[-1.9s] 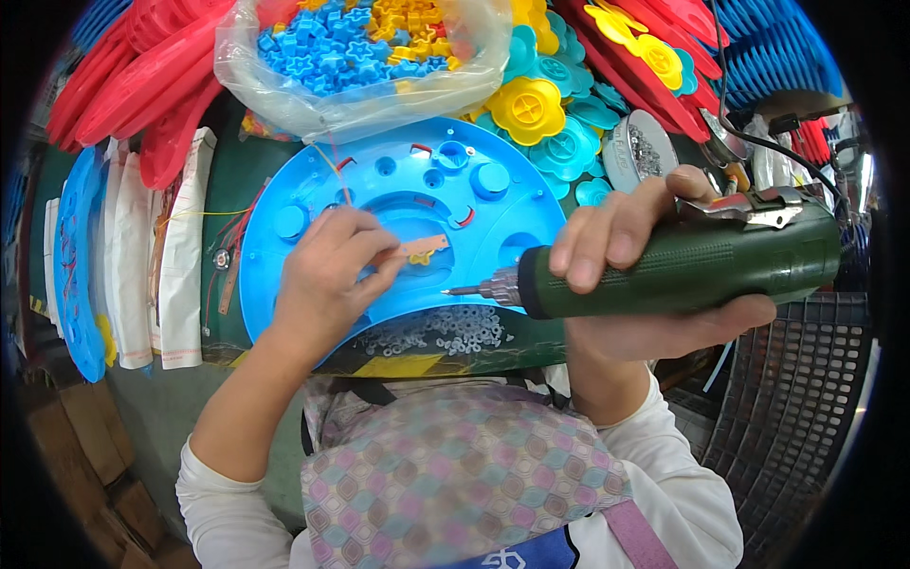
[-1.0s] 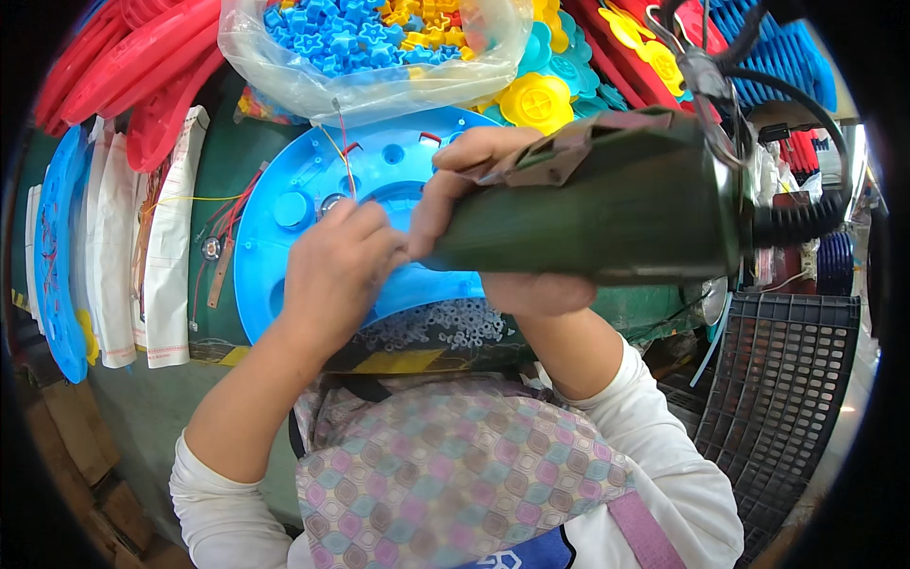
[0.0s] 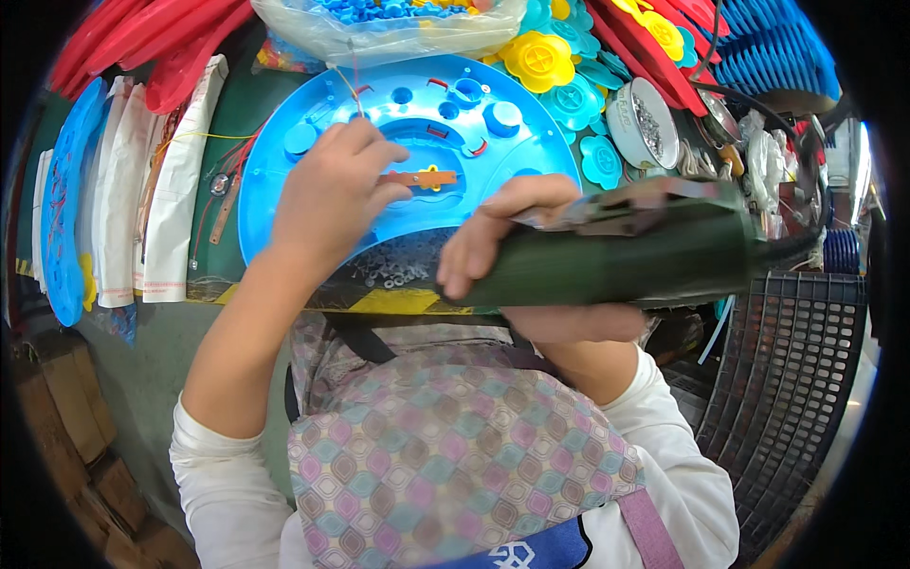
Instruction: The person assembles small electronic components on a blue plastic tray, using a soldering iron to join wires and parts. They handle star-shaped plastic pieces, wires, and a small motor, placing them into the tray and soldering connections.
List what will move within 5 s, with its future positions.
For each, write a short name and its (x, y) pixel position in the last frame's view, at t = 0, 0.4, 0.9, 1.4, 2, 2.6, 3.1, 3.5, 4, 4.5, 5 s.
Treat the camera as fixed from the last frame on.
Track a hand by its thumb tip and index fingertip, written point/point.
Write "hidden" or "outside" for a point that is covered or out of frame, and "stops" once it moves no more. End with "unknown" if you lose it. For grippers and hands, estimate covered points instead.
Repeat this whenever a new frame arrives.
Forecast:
green electric screwdriver: (597, 253) (572, 233) (632, 245) (662, 243) (660, 169) (651, 171) (631, 140) (634, 107) (588, 87) (551, 63) (680, 163)
left hand: (399, 186)/(395, 163) (366, 264)/(365, 254) (414, 282)/(414, 265) (438, 261)/(436, 246) (431, 207)/(434, 182) (433, 201)/(437, 186) (431, 202)/(432, 188) (436, 193)/(436, 182) (437, 194)/(430, 182) (438, 187)/(431, 170) (439, 189)/(435, 179)
right hand: (672, 366)/(485, 187) (610, 308)/(450, 178) (718, 333)/(590, 158) (723, 354)/(623, 158) (734, 284)/(609, 76) (701, 289)/(587, 93) (657, 259)/(508, 96) (644, 166)/(500, 58) (596, 166)/(457, 70) (533, 152)/(438, 61) (733, 261)/(558, 74)

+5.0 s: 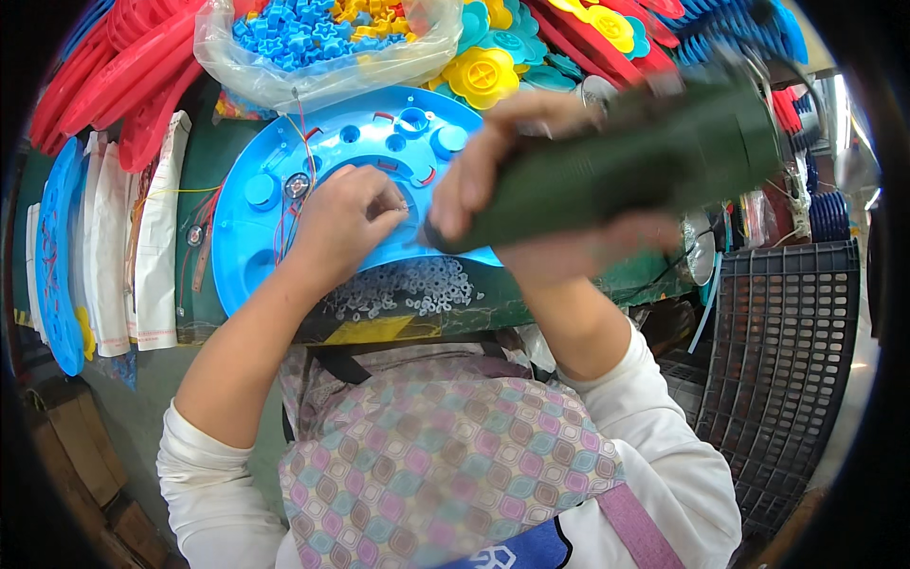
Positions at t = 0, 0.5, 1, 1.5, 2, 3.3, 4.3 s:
green electric screwdriver: (604, 171) (613, 300) (629, 299) (612, 237) (482, 114) (550, 114) (635, 110)
small round metal motor with wires: (296, 186) (296, 186) (296, 186) (296, 186) (296, 186) (297, 191) (415, 122)
left hand: (397, 217)/(392, 209) (397, 322)/(408, 297) (453, 305)/(450, 294) (390, 274)/(386, 266) (340, 233)/(333, 224) (282, 207)/(301, 181) (407, 136)/(408, 121)
right hand: (678, 264)/(472, 101) (651, 384)/(548, 248) (676, 380)/(589, 237) (716, 336)/(556, 114) (546, 187)/(350, 81) (673, 172)/(491, 35) (705, 161)/(588, 47)

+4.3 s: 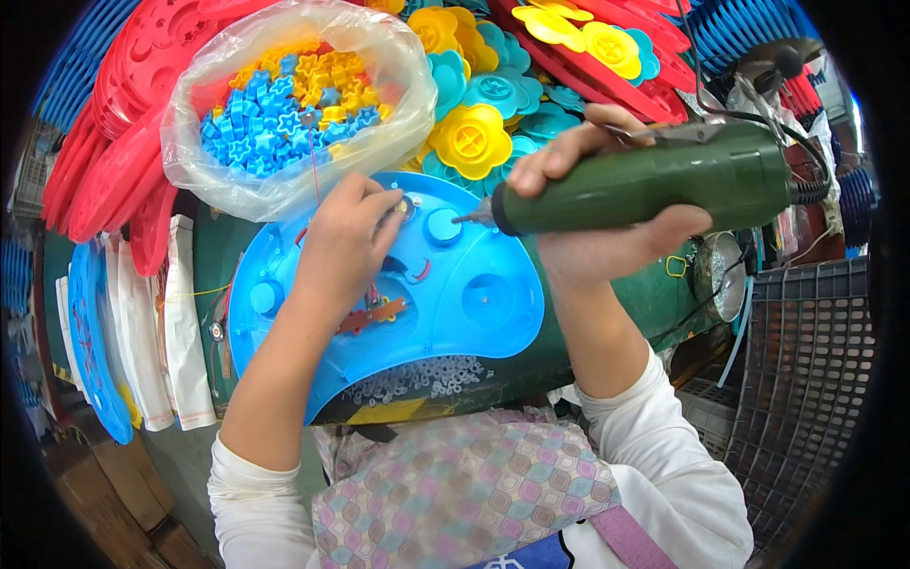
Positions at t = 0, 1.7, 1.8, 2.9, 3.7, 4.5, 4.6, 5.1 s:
green electric screwdriver: (640, 182) (714, 161) (716, 164) (728, 192) (748, 256) (611, 200) (594, 181) (544, 161)
left hand: (399, 217)/(399, 200) (574, 184)/(585, 179) (571, 188)/(579, 183) (556, 187)/(554, 174) (547, 201)/(547, 189) (407, 255)/(397, 231) (397, 241)/(386, 217) (395, 244)/(384, 228)
right hand: (724, 241)/(578, 99) (735, 178)/(675, 116) (740, 185)/(680, 119) (753, 228)/(692, 126) (782, 325)/(757, 182) (710, 271)/(527, 89) (685, 242)/(500, 87) (596, 204)/(458, 95)

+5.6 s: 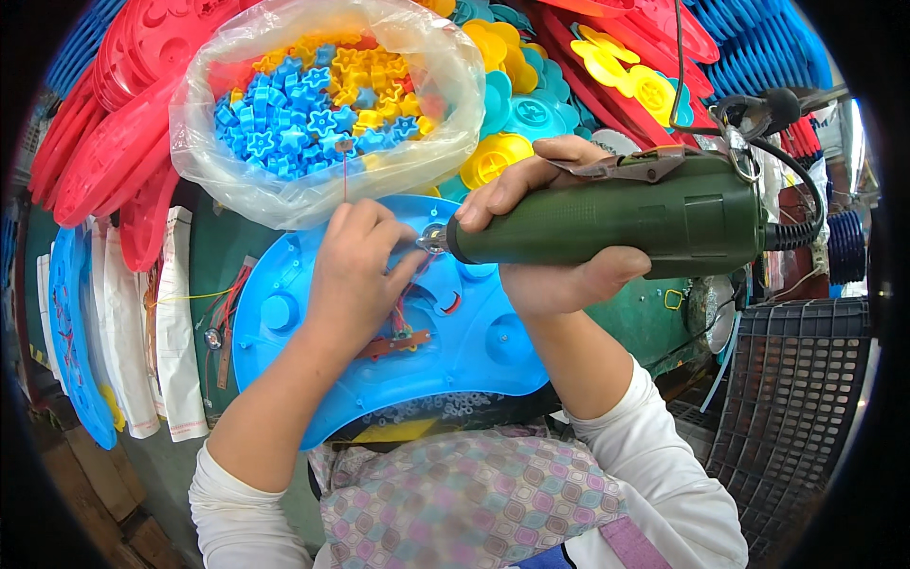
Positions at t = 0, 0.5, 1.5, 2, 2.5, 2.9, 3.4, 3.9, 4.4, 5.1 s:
green electric screwdriver: (609, 216) (514, 144) (631, 211) (616, 199) (613, 191) (597, 176) (586, 168) (582, 145) (546, 97) (554, 105)
right hand: (667, 273)/(527, 127) (526, 204)/(417, 137) (724, 289)/(560, 115) (723, 303)/(551, 92) (708, 283)/(540, 99) (673, 247)/(499, 107) (628, 263)/(419, 138) (647, 160)/(516, 91) (499, 112)/(479, 76) (472, 196)/(422, 103)

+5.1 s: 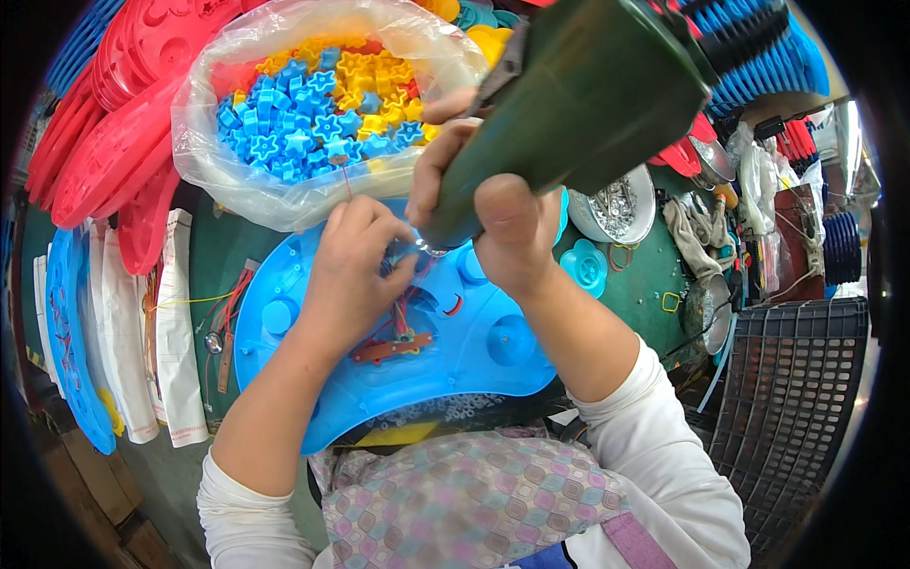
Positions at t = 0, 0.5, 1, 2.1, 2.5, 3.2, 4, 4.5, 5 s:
green electric screwdriver: (562, 114) (522, 93) (591, 144) (513, 92) (651, 172) (641, 215) stops
blue crescent-shaped plastic tray: (397, 317) (397, 317) (397, 317) (397, 317) (397, 317) (397, 317) (391, 318) (399, 348) (398, 350)
left hand: (406, 262)/(405, 238) (407, 262)/(406, 234) (401, 260)/(407, 240) (405, 251)/(404, 240) (386, 242)/(399, 225) (314, 244)/(320, 238) (314, 327)/(329, 307) (333, 264)/(347, 257) (371, 334)/(376, 323)
right hand: (487, 204)/(429, 109) (484, 200)/(386, 124) (596, 175)/(480, 90) (509, 138)/(403, 100) (725, 204)/(598, 95) (637, 255)/(685, 246) (403, 285)/(396, 256) (403, 313)/(392, 295) (391, 343)/(383, 324)

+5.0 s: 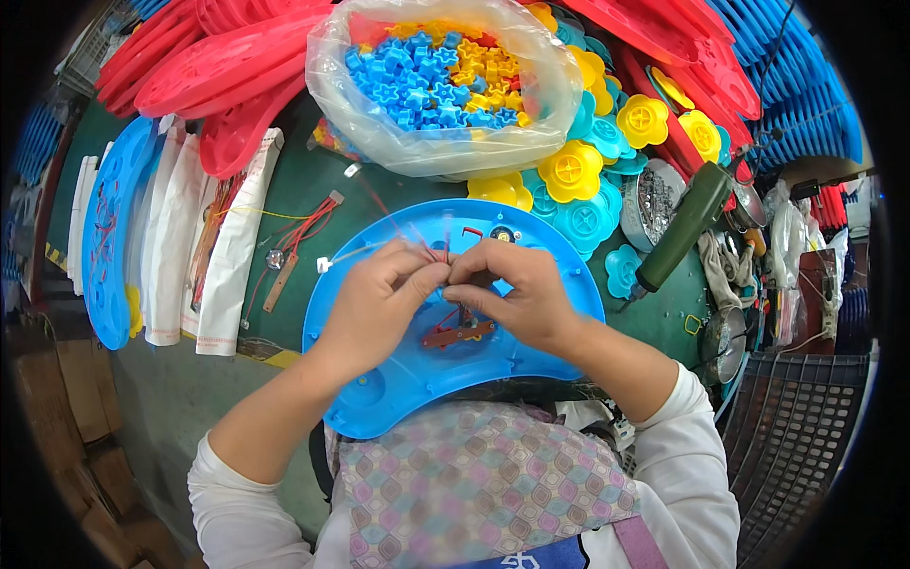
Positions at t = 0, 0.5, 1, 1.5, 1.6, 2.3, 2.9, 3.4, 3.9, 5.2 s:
left hand: (442, 275)/(444, 271) (409, 296)/(406, 276) (406, 302)/(397, 288) (397, 319)/(376, 298) (401, 315)/(383, 289) (416, 294)/(409, 261) (417, 283)/(430, 255) (397, 285)/(411, 250) (393, 278)/(411, 246) (413, 277)/(432, 245)
right hand: (455, 289)/(455, 269) (449, 276)/(440, 264) (425, 292)/(415, 280) (415, 285)/(408, 279) (421, 281)/(414, 275) (444, 250)/(439, 247) (486, 270)/(483, 263) (466, 270)/(471, 264) (461, 269)/(466, 265) (484, 259)/(481, 254)

